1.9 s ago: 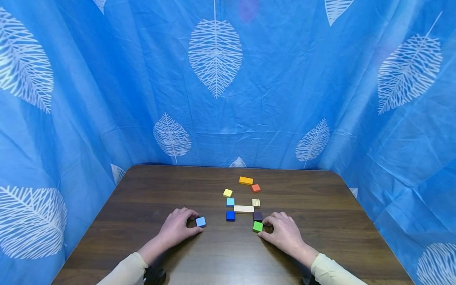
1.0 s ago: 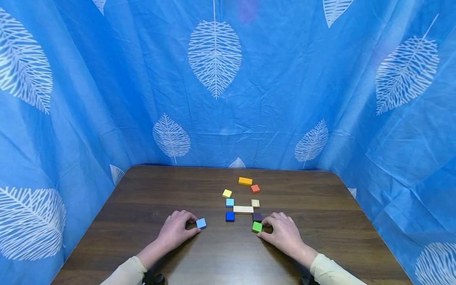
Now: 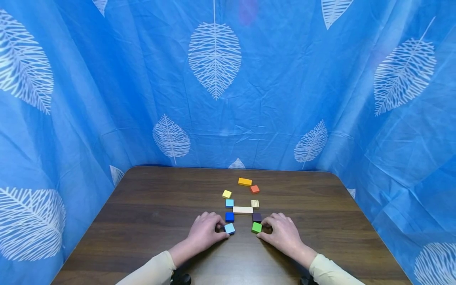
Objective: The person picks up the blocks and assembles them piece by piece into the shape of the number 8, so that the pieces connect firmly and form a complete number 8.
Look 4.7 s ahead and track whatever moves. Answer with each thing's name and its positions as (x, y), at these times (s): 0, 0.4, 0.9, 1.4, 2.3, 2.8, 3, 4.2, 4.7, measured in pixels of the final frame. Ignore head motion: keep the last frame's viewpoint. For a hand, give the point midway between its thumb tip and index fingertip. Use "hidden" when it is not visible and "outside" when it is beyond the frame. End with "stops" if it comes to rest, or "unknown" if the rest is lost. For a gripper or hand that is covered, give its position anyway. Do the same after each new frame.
right hand: (261, 233) (261, 233) (261, 233) (261, 233) (262, 232) (278, 236) (285, 239) (291, 244) (283, 240)

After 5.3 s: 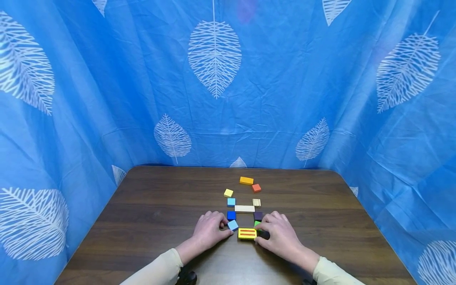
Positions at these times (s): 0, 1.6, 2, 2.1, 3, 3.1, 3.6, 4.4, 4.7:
right hand: (256, 237) (253, 235) (263, 231) (263, 231) (264, 230) (263, 230) (252, 237) stops

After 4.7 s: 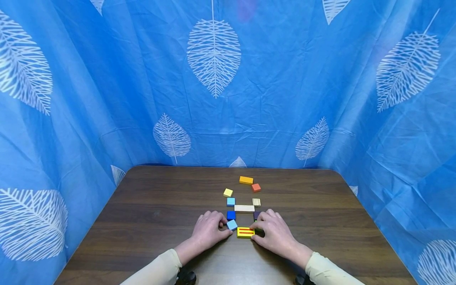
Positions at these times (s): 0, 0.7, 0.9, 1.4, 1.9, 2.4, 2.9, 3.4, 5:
left hand: (230, 231) (230, 231) (230, 230) (224, 215) (222, 203) (226, 202) stops
right hand: (252, 236) (252, 235) (252, 235) (260, 218) (265, 205) (265, 194) (263, 189) (261, 187) (259, 192)

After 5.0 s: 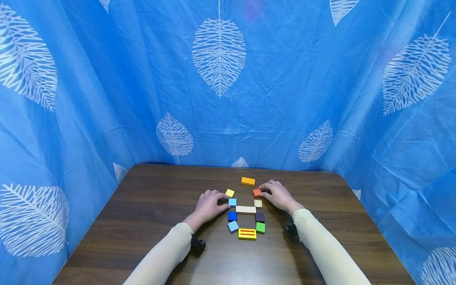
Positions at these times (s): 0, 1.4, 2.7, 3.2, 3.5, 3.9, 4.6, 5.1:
left hand: (231, 204) (231, 204) (228, 193) (229, 194) (229, 194) (230, 194) (234, 194) (235, 195)

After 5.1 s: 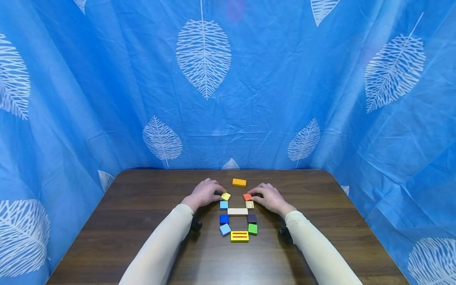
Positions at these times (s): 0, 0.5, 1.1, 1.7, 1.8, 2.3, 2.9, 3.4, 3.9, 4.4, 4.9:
right hand: (251, 197) (251, 197) (252, 197) (252, 197) (252, 197) (252, 197) (251, 197) (251, 195) (250, 185) stops

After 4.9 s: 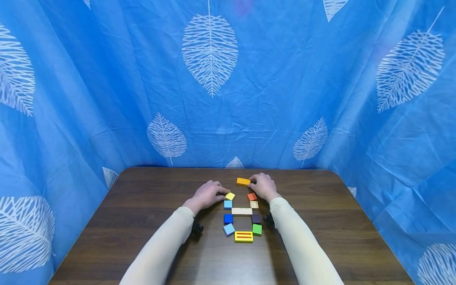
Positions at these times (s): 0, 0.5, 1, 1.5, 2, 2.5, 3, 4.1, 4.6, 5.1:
orange rectangular block: (244, 182) (244, 184) (243, 186) (242, 190) (240, 190) (241, 190) (240, 191) (240, 191) (240, 191) hidden

